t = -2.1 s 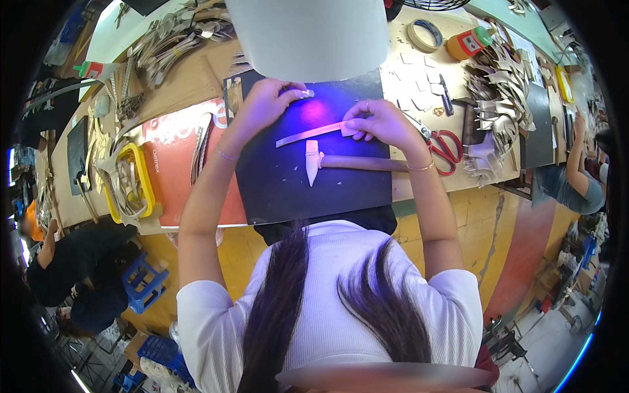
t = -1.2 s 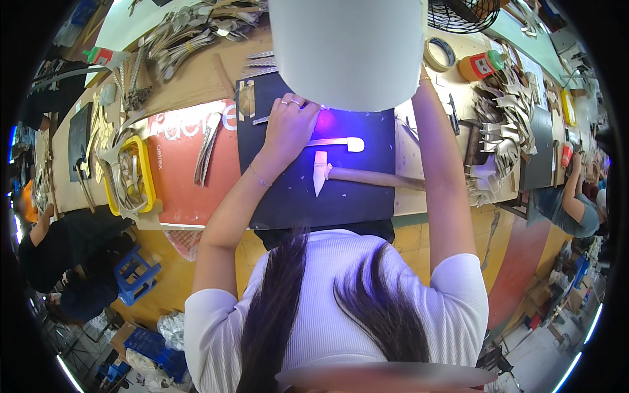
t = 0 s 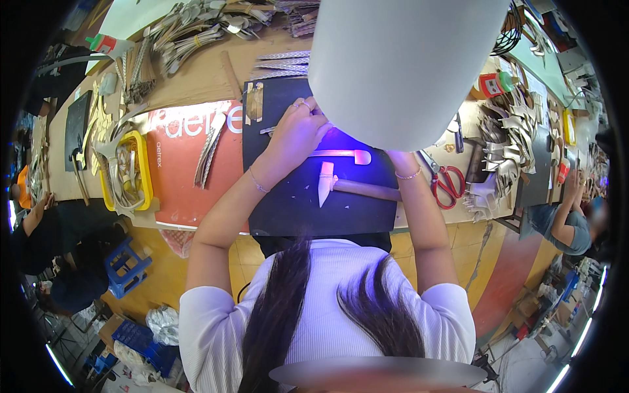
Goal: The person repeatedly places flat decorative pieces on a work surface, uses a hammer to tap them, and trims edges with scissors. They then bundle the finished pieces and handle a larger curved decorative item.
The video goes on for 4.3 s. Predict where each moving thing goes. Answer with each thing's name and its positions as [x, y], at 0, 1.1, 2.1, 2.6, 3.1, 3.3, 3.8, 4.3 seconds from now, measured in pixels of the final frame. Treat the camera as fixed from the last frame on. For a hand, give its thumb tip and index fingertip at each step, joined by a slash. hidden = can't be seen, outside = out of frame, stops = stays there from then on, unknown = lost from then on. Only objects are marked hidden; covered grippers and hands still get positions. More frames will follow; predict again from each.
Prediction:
wooden-handled hammer: [364, 189] [364, 189] [364, 189] [369, 178] [376, 151] [379, 146] [375, 145] [381, 146]
plain strap with rounded tab: [295, 132] [305, 126] stops
right hand: [353, 108]/[356, 92] [356, 112]/[356, 105] [346, 135]/[341, 118] [362, 177]/[365, 162] [355, 135]/[358, 122] [363, 132]/[365, 122] [367, 126]/[365, 121] [364, 125]/[362, 120]

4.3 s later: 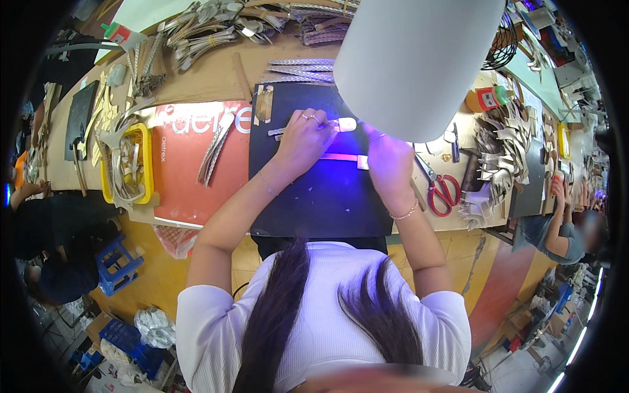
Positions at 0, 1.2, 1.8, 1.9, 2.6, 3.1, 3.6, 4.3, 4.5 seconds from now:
wooden-handled hammer: [383, 151] [369, 203] stops
red-handled scissors: [437, 186] [434, 183] [434, 209] [406, 208] [388, 213] [388, 214] [407, 211] [445, 193] [445, 197]
plain strap with rounded tab: [314, 129] [320, 158] [383, 187] [384, 188] [387, 183] [384, 182] [383, 185] [186, 155] [206, 146]
braided strip: [304, 127] [316, 157] [380, 184] [381, 185] [385, 182] [382, 182] [381, 183] [184, 162] [205, 152]
left hand: [334, 134]/[329, 131] [334, 133]/[334, 122] [359, 148]/[358, 145] [361, 153]/[359, 147] [363, 154]/[356, 142] [360, 157]/[357, 143] [356, 161]/[357, 146] [196, 132]/[193, 122] [215, 123]/[212, 118]
right hand: [367, 132]/[366, 127] [447, 200]/[450, 188] [406, 226]/[421, 202] [380, 237]/[391, 205] [364, 243]/[372, 223] [361, 241]/[373, 222] [377, 230]/[387, 212] [449, 207]/[458, 195] [451, 195]/[459, 187]

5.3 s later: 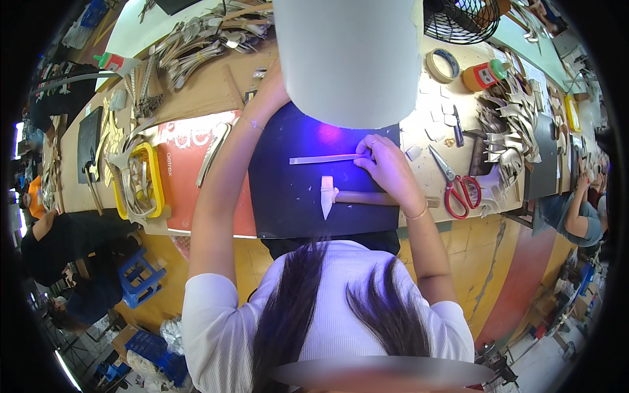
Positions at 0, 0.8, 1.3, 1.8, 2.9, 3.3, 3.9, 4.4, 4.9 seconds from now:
wooden-handled hammer: [371, 197] [371, 197] [371, 197] [371, 197] [371, 197] [368, 199] [374, 173] [380, 161] [379, 166]
plain strap with rounded tab: [330, 158] [322, 123] [316, 137] [316, 138] stops
left hand: [312, 69]/[309, 59] [325, 153]/[325, 146] [328, 167]/[331, 149] [327, 169]/[330, 149] [334, 170]/[336, 147] [334, 170]/[336, 147] [321, 165]/[328, 138] stops
right hand: [359, 163]/[360, 152] [353, 127]/[352, 123] [344, 138]/[342, 122] [344, 140]/[342, 123] [342, 140]/[341, 128] [349, 207]/[349, 188] [360, 161]/[355, 135] [361, 160]/[360, 132] [360, 151]/[355, 126]

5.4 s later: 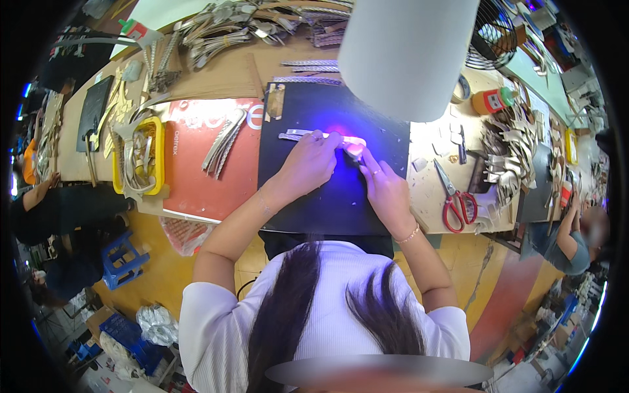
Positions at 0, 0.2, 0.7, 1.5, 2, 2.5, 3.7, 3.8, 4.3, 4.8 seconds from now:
wooden-handled hammer: [379, 179] [376, 190] [372, 201] [378, 205] stops
plain strap with rounded tab: [325, 136] [331, 138] [240, 126] [228, 136] stops
braided strip: [314, 140] [328, 143] [236, 134] [227, 141] stops
plain strap with rounded tab: hidden hidden hidden hidden hidden [414, 113] [349, 147] stops
braided strip: hidden hidden hidden hidden hidden hidden [281, 115] [281, 117] [301, 120] [305, 121]
left hand: [330, 156]/[339, 142] [324, 145]/[326, 124] [236, 127]/[234, 119] [283, 83]/[279, 73] [317, 79]/[316, 69] [328, 99]/[328, 92] [325, 118]/[333, 107] [326, 119]/[333, 109] [326, 124]/[331, 118] [326, 114]/[333, 108]
right hand: [364, 169]/[365, 143] [360, 187]/[363, 166] [372, 181]/[376, 169] [404, 81]/[395, 63] [414, 94]/[416, 87] [410, 113]/[412, 110] [393, 63]/[389, 52] [394, 65]/[389, 54] [414, 86]/[415, 80] [375, 139]/[369, 118]

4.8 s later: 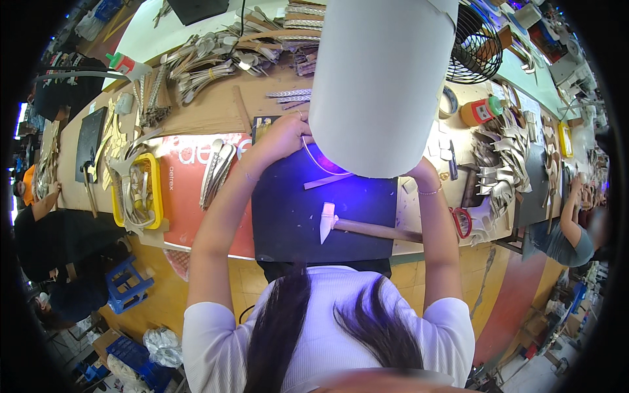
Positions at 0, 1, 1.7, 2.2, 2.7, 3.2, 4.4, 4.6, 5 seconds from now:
wooden-handled hammer: [371, 230] [371, 230] [371, 230] [371, 230] [371, 230] [370, 229] [383, 168] [380, 168] [375, 169]
plain strap with rounded tab: [324, 167] [308, 153] [309, 152] [310, 154] [312, 152] [316, 150] stops
left hand: [314, 143]/[320, 136] [331, 153]/[332, 145] [333, 150]/[331, 147] stops
right hand: [362, 168]/[356, 145] [357, 139]/[359, 119] [357, 136]/[356, 116] [360, 138]/[358, 119] [356, 157]/[349, 140] [349, 232]/[343, 214] [366, 146]/[364, 141] [371, 145]/[369, 142] [367, 154]/[364, 149]

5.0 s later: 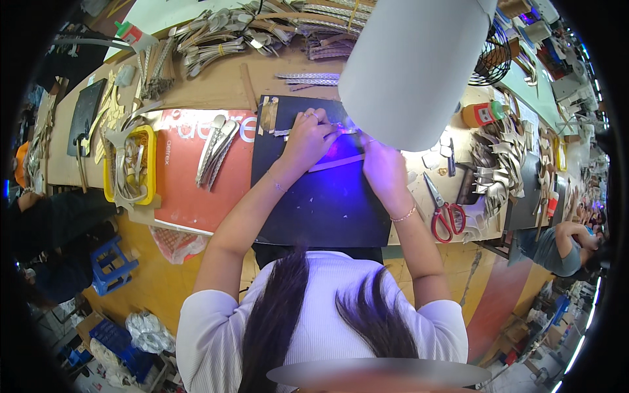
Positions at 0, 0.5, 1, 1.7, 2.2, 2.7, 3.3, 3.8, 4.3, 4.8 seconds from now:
wooden-handled hammer: [377, 157] [384, 162] [360, 211] [367, 212] stops
plain strap with rounded tab: [343, 161] [343, 161] [343, 161] [347, 159] [345, 161] [344, 164] [384, 139] [339, 134] [330, 136] [328, 136]
plain strap with rounded tab: [322, 133] [321, 132] [231, 128] [208, 147] stops
braided strip: [310, 131] [310, 130] [228, 137] [205, 152] stops
left hand: [339, 134]/[335, 130] [339, 130]/[336, 121] [231, 124]/[230, 115] [317, 63]/[313, 54] [326, 64]/[322, 55] [337, 77]/[334, 69] [331, 145]/[335, 136] [327, 166]/[340, 145] [332, 168]/[341, 147] [334, 169]/[339, 150]
right hand: [371, 142]/[368, 137] [374, 154]/[374, 140] [353, 201]/[354, 191] [372, 156]/[371, 143] [369, 155]/[368, 142] [366, 159]/[364, 150] [389, 134]/[387, 133] [362, 138]/[363, 128] [355, 139]/[358, 123] [359, 134]/[360, 123]

